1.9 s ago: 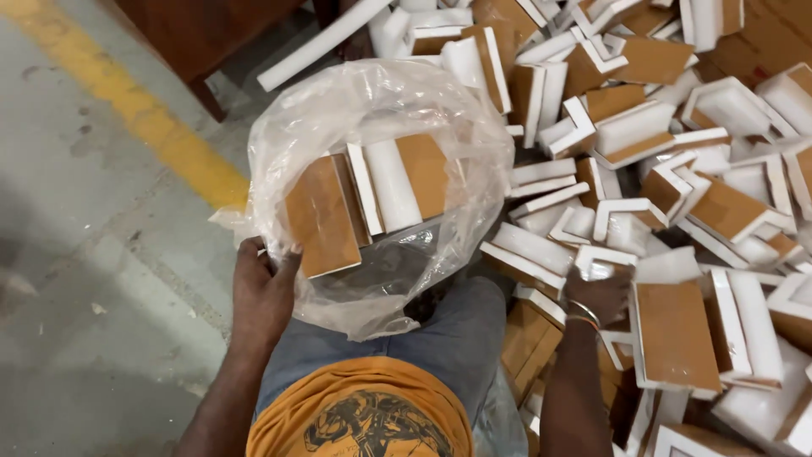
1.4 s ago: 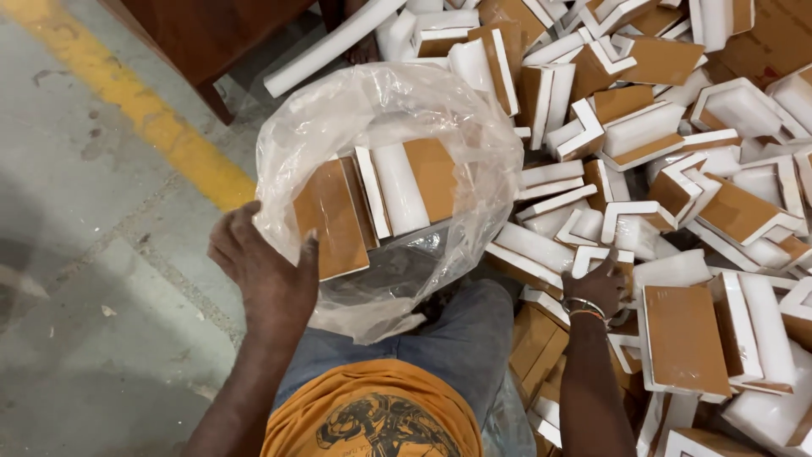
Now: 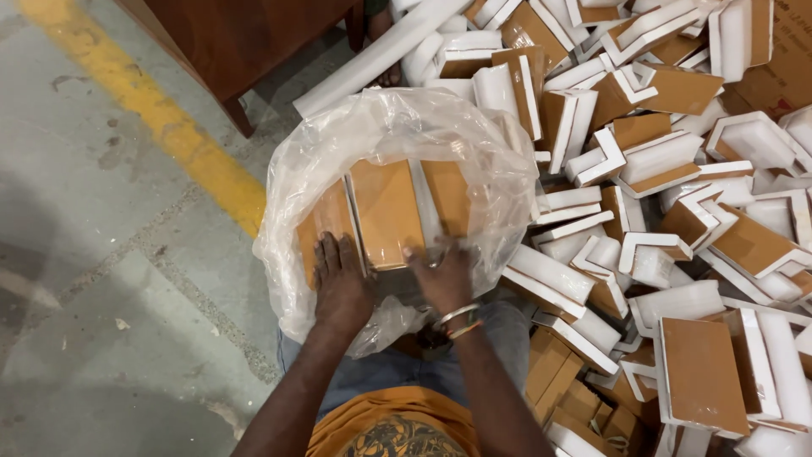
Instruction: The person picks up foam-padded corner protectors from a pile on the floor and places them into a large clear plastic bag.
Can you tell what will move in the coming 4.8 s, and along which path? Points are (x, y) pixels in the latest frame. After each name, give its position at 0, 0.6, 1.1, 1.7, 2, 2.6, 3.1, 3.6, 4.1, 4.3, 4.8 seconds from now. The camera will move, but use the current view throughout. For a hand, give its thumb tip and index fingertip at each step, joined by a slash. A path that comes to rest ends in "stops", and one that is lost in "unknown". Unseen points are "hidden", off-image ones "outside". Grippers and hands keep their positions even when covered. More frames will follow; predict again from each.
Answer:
large clear plastic bag: (396, 216) (396, 216) (396, 216) (396, 216) (396, 216) (396, 216) (396, 216) (396, 216) (402, 218) (407, 217) (432, 217)
foam-padded cardboard corner protector: (547, 281) (547, 281) (547, 281) (566, 287) (487, 334) (462, 213) (427, 192) (442, 201) (444, 210) (445, 213) (452, 214)
foam-padded cardboard corner protector: (580, 338) (580, 338) (580, 338) (580, 338) (580, 338) (580, 338) (580, 338) (580, 338) (580, 338) (580, 338) (593, 325)
left hand: (371, 272)/(341, 235) (382, 241)/(354, 207) (380, 243)/(364, 207) (377, 243)/(366, 206) (379, 246)/(367, 208) (381, 244)/(369, 207) (382, 244)/(368, 207) (447, 215)/(423, 169) (442, 217)/(416, 169) (444, 215)/(420, 167) (450, 210)/(429, 163)
right hand: (405, 253)/(436, 239) (385, 235)/(412, 186) (536, 288)/(548, 281) (567, 323)/(594, 313) (572, 335)/(553, 316) (506, 235)/(512, 222) (460, 219)/(473, 204) (470, 199)/(479, 179) (506, 172)/(497, 171) (512, 192)/(510, 186) (570, 320)/(601, 314)

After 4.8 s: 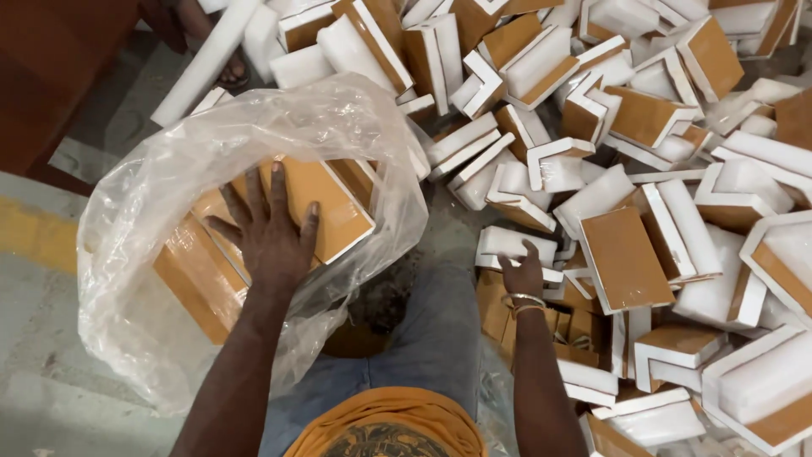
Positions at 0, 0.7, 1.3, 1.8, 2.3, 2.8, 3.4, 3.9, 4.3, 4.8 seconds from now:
large clear plastic bag: (247, 235) (247, 235) (247, 235) (247, 235) (247, 235) (286, 245) (294, 233) (319, 234) (283, 209) (289, 207)
foam-padded cardboard corner protector: (518, 254) (509, 235) (323, 204) (341, 202) (343, 196) (349, 201) (362, 189) (364, 188) (377, 184) (376, 185)
left hand: (316, 207)/(275, 166) (319, 209)/(281, 171) (318, 210)/(289, 170) (311, 214)/(282, 166) (318, 207)/(248, 162) (323, 206)/(258, 160) (356, 182)/(293, 139) (358, 174)/(298, 139) (381, 166)/(323, 121) (399, 192)/(339, 131)
right hand: (498, 256)/(525, 240) (513, 256)/(533, 242) (377, 249)/(372, 213) (361, 261)/(416, 223) (392, 260)/(416, 247) (361, 165)/(377, 88) (414, 104)/(420, 83) (454, 163)/(451, 160) (416, 199)/(424, 177) (403, 127)/(438, 56)

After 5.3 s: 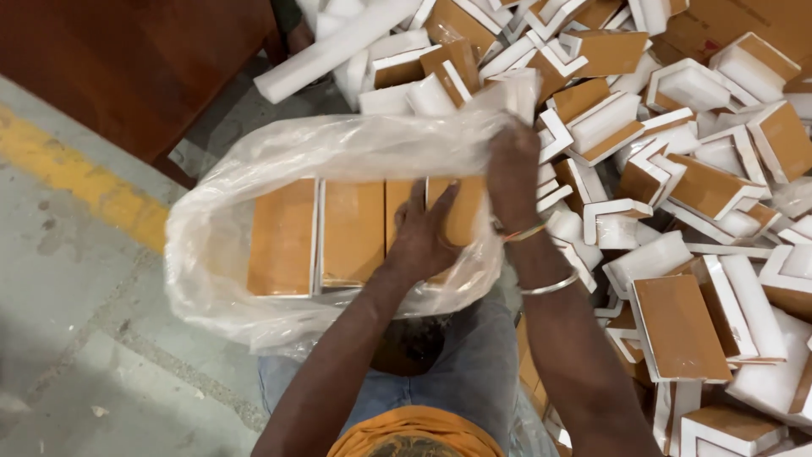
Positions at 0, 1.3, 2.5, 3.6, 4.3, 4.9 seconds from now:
large clear plastic bag: (345, 222) (337, 237) (389, 208) (382, 231) (311, 219) (306, 207)
foam-padded cardboard corner protector: (454, 213) (436, 227) (463, 203) stops
left hand: (468, 253)/(452, 184) (444, 246)/(448, 210) (189, 217)/(206, 217) (200, 261)/(218, 245) (147, 301)/(180, 275) (224, 290)/(222, 271)
right hand: (497, 142)/(490, 133) (464, 268)/(468, 251) (587, 152)/(608, 138) (266, 292)/(262, 237) (369, 298)/(370, 265) (684, 346)/(702, 384)

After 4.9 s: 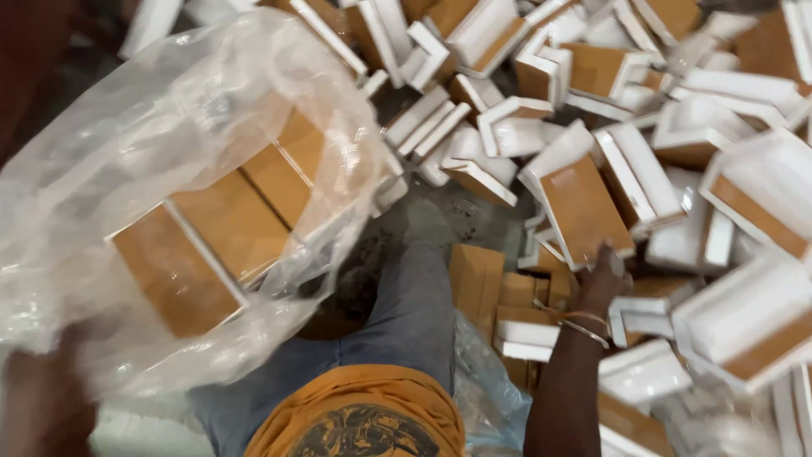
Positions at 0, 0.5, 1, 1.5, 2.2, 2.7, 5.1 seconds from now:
large clear plastic bag: (197, 203) (234, 206) (255, 212) (185, 235) (222, 238) (188, 248) (179, 230)
foam-padded cardboard corner protector: (585, 212) (603, 203) (246, 290) (208, 281) (171, 281) (223, 248) (147, 297)
left hand: (97, 314)/(96, 295) (155, 340)/(151, 318) (184, 267)/(119, 269) (43, 291)/(75, 264) (196, 347)/(195, 321) (101, 374)/(122, 340) (69, 345)/(44, 354)
right hand: (605, 239)/(630, 269) (623, 232)/(642, 242) (308, 245)/(293, 194) (237, 267)/(259, 192) (208, 310)/(213, 226) (282, 254)/(281, 223) (623, 194)/(695, 167)

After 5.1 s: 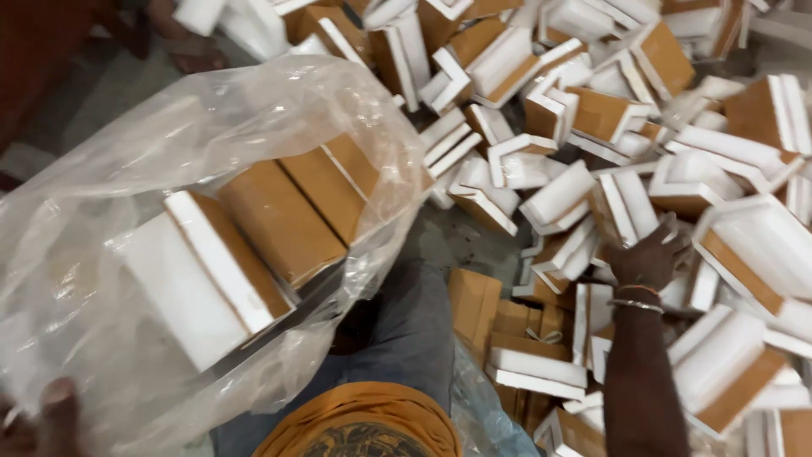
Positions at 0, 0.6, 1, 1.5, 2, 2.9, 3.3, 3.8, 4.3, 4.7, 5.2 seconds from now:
large clear plastic bag: (209, 248) (210, 266) (210, 266) (270, 257) (245, 260) (233, 267) (233, 270) (233, 270) (233, 270) (233, 270) (251, 275)
foam-padded cardboard corner protector: (624, 209) (389, 260) (261, 237) (263, 257) (243, 266) (254, 270) (260, 264) (277, 240) (306, 309) (278, 277) (261, 271)
left hand: (76, 359)/(45, 367) (153, 371)/(60, 372) (167, 313)/(52, 296) (171, 301)/(156, 293) (133, 316)/(132, 293) (110, 339)/(55, 333) (157, 363)/(58, 354) (199, 367)/(148, 348) (272, 331)/(239, 293) (286, 332)/(206, 284) (175, 372)/(77, 382)
right hand: (610, 239)/(674, 219) (465, 294)/(461, 249) (290, 292)/(321, 226) (262, 293)/(289, 228) (250, 315)/(267, 236) (443, 285)/(448, 276) (262, 332)/(293, 241) (331, 297)/(342, 210) (324, 281)/(310, 238) (334, 291)/(345, 243) (310, 295)/(308, 225)

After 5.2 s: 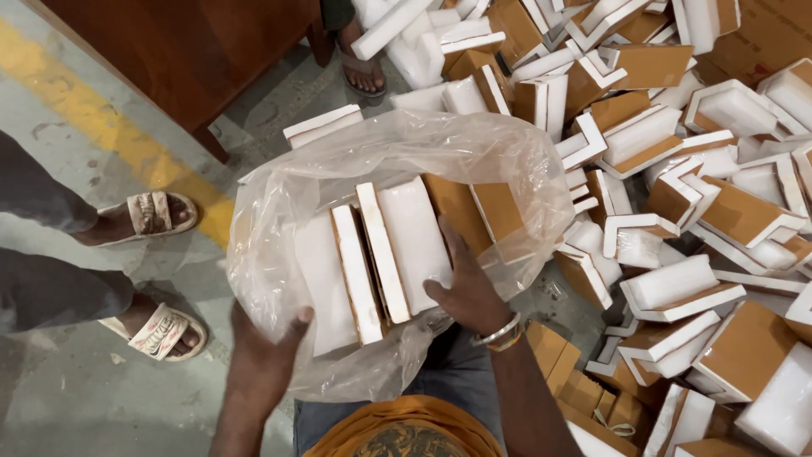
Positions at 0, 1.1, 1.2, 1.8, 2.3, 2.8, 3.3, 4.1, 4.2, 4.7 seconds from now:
large clear plastic bag: (393, 248) (375, 231) (376, 231) (415, 247) (436, 256) (436, 256) (436, 256) (436, 256) (418, 249) (426, 260)
foam-padded cardboard corner protector: (403, 248) (434, 240) stops
foam-padded cardboard corner protector: outside outside outside outside (712, 398) (642, 428) (552, 412) (449, 408) (459, 431) (570, 319)
left hand: (309, 307)/(234, 286) (315, 327)/(284, 299) (318, 326)/(286, 298) (328, 313)/(278, 285) (435, 336)/(402, 285) (477, 371)/(442, 318) (416, 388)/(388, 309) (351, 361)/(348, 316) (350, 369)/(350, 322) (468, 245)/(505, 223)
right hand: (426, 283)/(445, 219) (560, 354)/(590, 360) (547, 370)/(584, 378) outside (612, 377)/(654, 355) (524, 376)/(515, 291) (446, 446)/(490, 322) (526, 304)/(570, 247) (523, 256)/(600, 202) (612, 255)/(633, 226)

